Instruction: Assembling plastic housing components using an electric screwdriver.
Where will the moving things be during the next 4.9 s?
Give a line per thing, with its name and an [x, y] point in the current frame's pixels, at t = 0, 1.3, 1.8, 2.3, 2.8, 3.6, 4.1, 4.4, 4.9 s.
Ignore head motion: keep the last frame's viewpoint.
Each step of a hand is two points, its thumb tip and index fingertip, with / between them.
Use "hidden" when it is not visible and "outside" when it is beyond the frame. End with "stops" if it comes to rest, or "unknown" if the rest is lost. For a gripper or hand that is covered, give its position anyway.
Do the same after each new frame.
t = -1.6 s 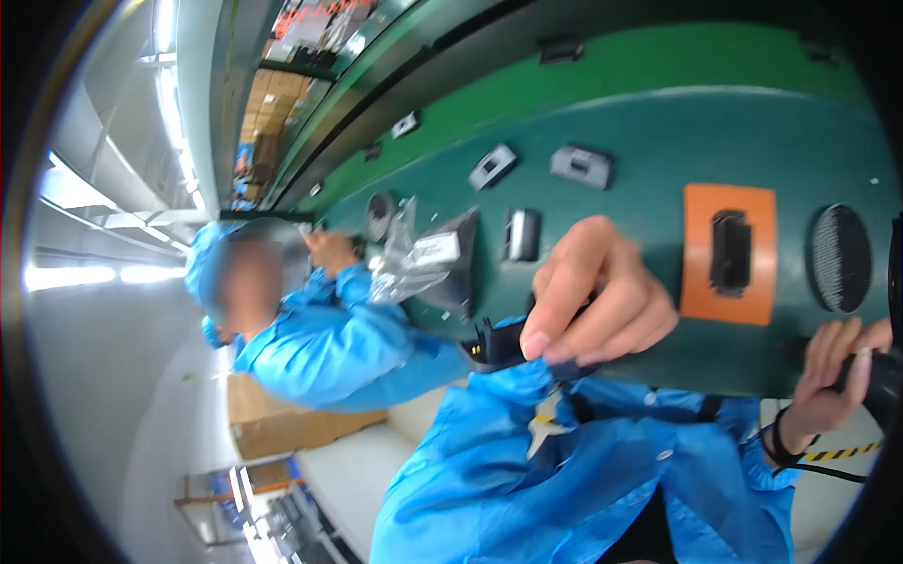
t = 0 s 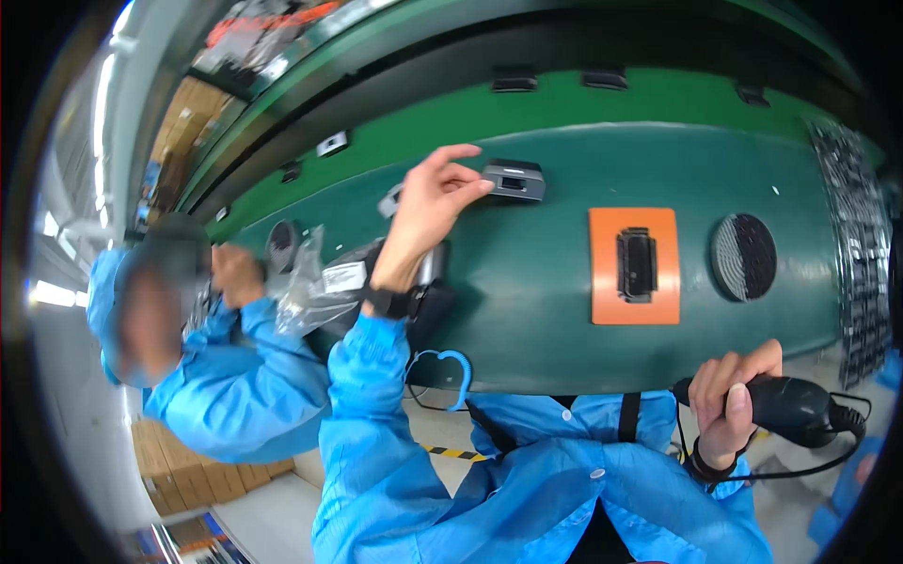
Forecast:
black electric screwdriver: [773, 405] [711, 292] [708, 295] [679, 294] [817, 342] [797, 236] [791, 236] [795, 241] [701, 214]
black and silver plastic housing: [514, 180] [644, 272] [644, 273] [647, 258] [643, 256] [636, 262] [635, 263] [635, 258] [628, 255]
left hand: [488, 186]/[479, 154] [634, 262]/[649, 249] [628, 260]/[636, 251] [610, 278]/[609, 273] [620, 339]/[628, 278] [600, 337]/[618, 278] [599, 336]/[619, 278] [602, 334]/[623, 279] [606, 338]/[630, 285]
right hand: [735, 389]/[741, 374] [656, 315]/[657, 277] [659, 326]/[655, 280] [641, 330]/[644, 320] [865, 343]/[849, 330] [819, 217]/[796, 208] [810, 216]/[788, 209] [848, 212]/[825, 199] [752, 170]/[717, 167]

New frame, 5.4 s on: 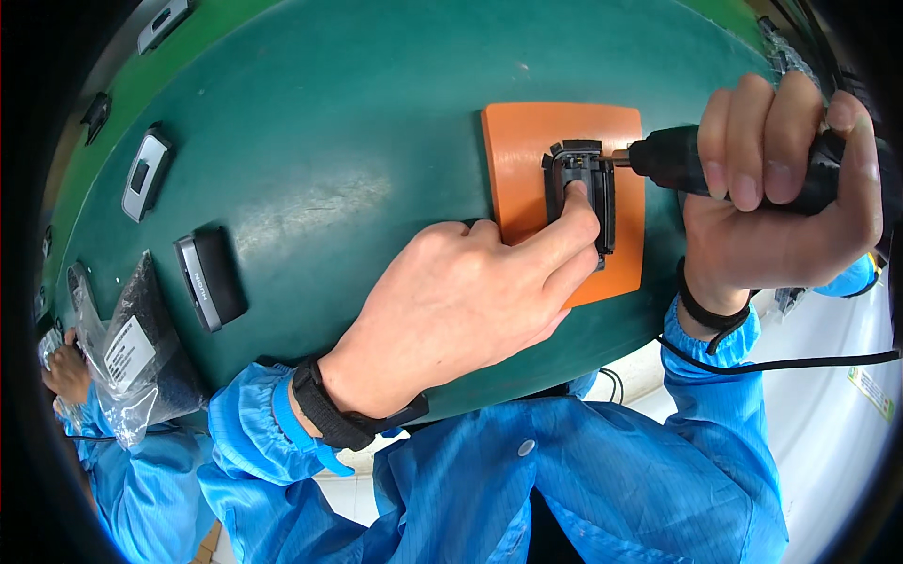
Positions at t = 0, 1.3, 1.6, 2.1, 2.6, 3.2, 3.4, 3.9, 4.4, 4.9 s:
black electric screwdriver: [762, 166] [830, 197] [836, 191] [836, 184] [843, 220] [786, 189] [780, 191] [768, 229] [849, 272] [822, 234]
black and silver plastic housing: [581, 200] [541, 212] [539, 209] [546, 206] [570, 202] [580, 196] [579, 194] [578, 195] [553, 207] [539, 209]
left hand: [520, 305]/[554, 232] [508, 305]/[545, 221] [509, 303]/[540, 219] [514, 303]/[546, 217] [529, 306]/[556, 221] [531, 307]/[553, 246] [536, 306]/[552, 247] [524, 309]/[548, 248] [514, 308]/[550, 225] [513, 306]/[541, 217]
right hand: [864, 157]/[833, 121] [868, 157]/[851, 151] stops

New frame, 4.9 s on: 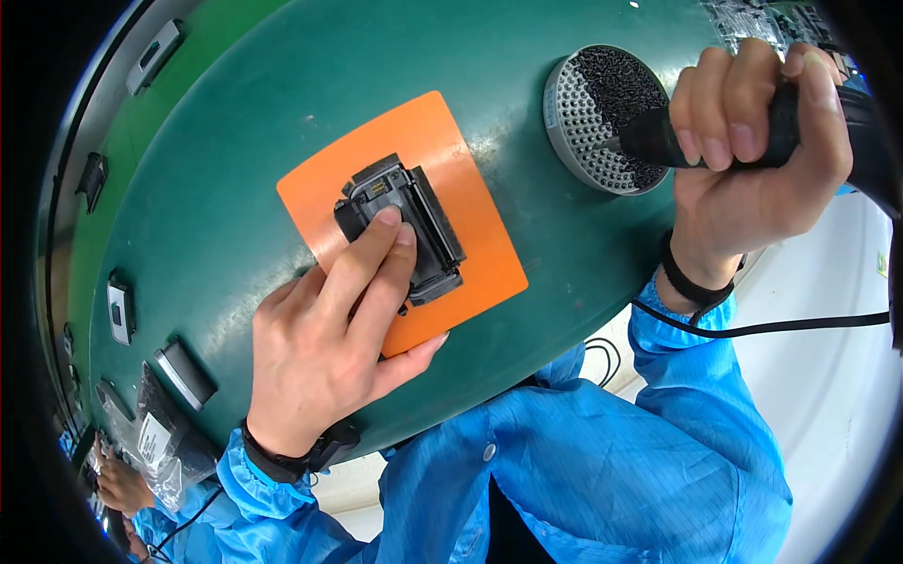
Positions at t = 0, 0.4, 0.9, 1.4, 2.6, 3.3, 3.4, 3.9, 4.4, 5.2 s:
black electric screwdriver: [769, 133] [777, 156] [770, 205] [560, 325] [579, 339] [785, 166] [785, 161] [796, 189] [502, 369] [459, 336]
black and silver plastic housing: [402, 231] [411, 232] [425, 210] [425, 208] [417, 209] [404, 230] [405, 229] [419, 219] [419, 209] [412, 211]
left hand: [416, 330]/[394, 244] [419, 335]/[400, 247] [417, 328]/[411, 238] [426, 327]/[413, 245] [430, 321]/[409, 254] [435, 337]/[393, 243] [437, 335]/[393, 243] [426, 328]/[399, 241] [430, 319]/[404, 234] [432, 314]/[401, 233]
right hand: [829, 103]/[784, 61] [842, 131]/[801, 102] unknown

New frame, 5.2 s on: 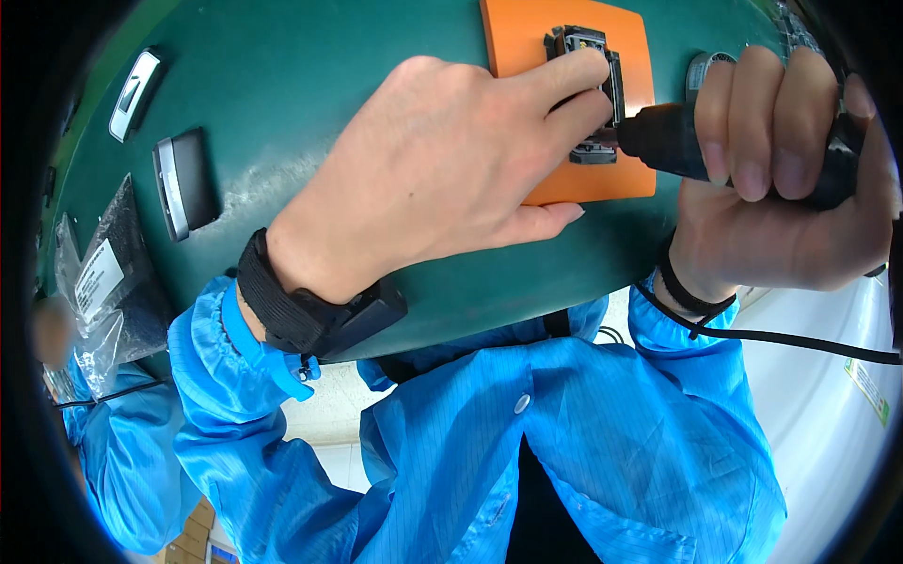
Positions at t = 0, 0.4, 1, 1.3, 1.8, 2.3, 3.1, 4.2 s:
black electric screwdriver: [748, 148] [737, 146] [775, 153] [840, 216] [844, 289] [820, 267] [812, 248] [820, 261]
black and silver plastic housing: [586, 93] [584, 89] [584, 86] [599, 96] [571, 63] [274, 120] hidden hidden
left hand: [545, 203]/[565, 106] [556, 192]/[566, 107] [569, 184]/[563, 105] [570, 182]/[590, 91] [540, 35]/outside outside unknown

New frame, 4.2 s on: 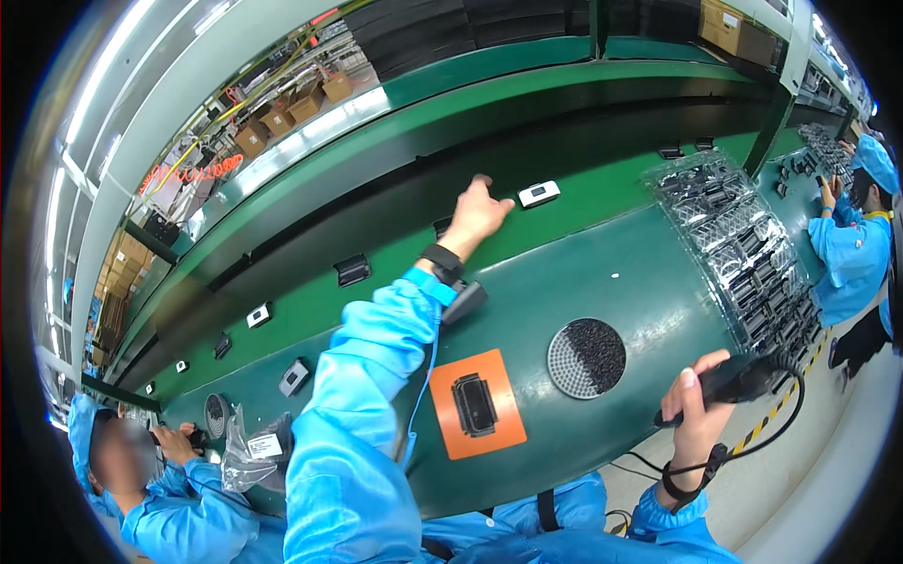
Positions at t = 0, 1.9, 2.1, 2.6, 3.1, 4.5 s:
black electric screwdriver: [722, 385] [676, 393] [657, 370] [605, 334] [592, 336] [470, 365]
black and silver plastic housing: [538, 195] [485, 397] [480, 402] [479, 407] [483, 407] [504, 395]
left hand: [507, 206]/[484, 184] [459, 427]/[471, 408] [473, 466]/[477, 421] [473, 462]/[475, 415] [472, 462]/[477, 415] [482, 462]/[482, 424]
right hand: [684, 372]/[696, 375] [672, 364]/[665, 370] [675, 334]/[658, 336] [628, 303]/[596, 305] [609, 307]/[583, 313] [482, 336]/[448, 350]

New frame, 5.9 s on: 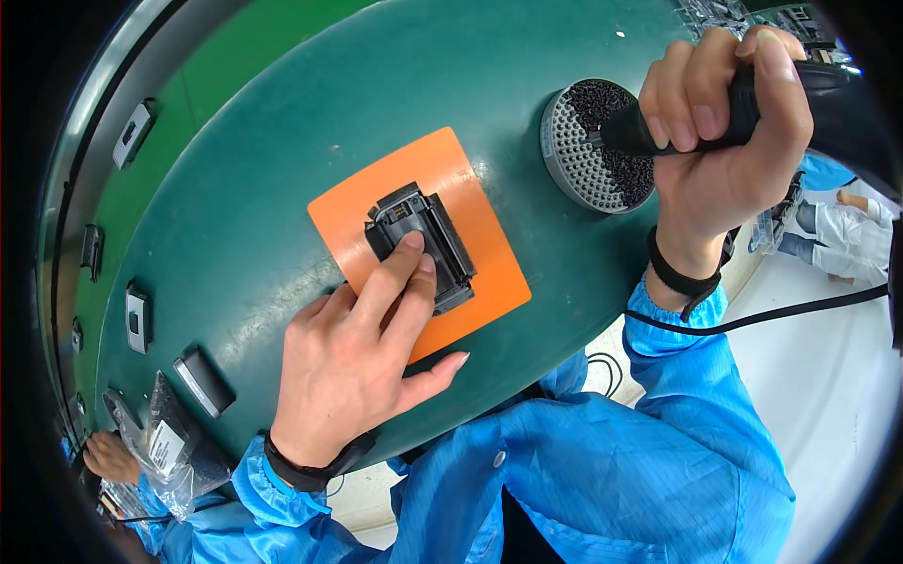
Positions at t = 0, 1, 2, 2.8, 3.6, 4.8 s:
black electric screwdriver: [748, 113] [737, 98] [546, 363] [491, 424] hidden [563, 365]
black and silver plastic housing: [420, 250] [428, 247] hidden [432, 236] [421, 246] [433, 237]
right hand: [791, 73]/[738, 46] [752, 48]/[711, 51] [726, 365]/[553, 380] [573, 491]/[478, 411] unknown

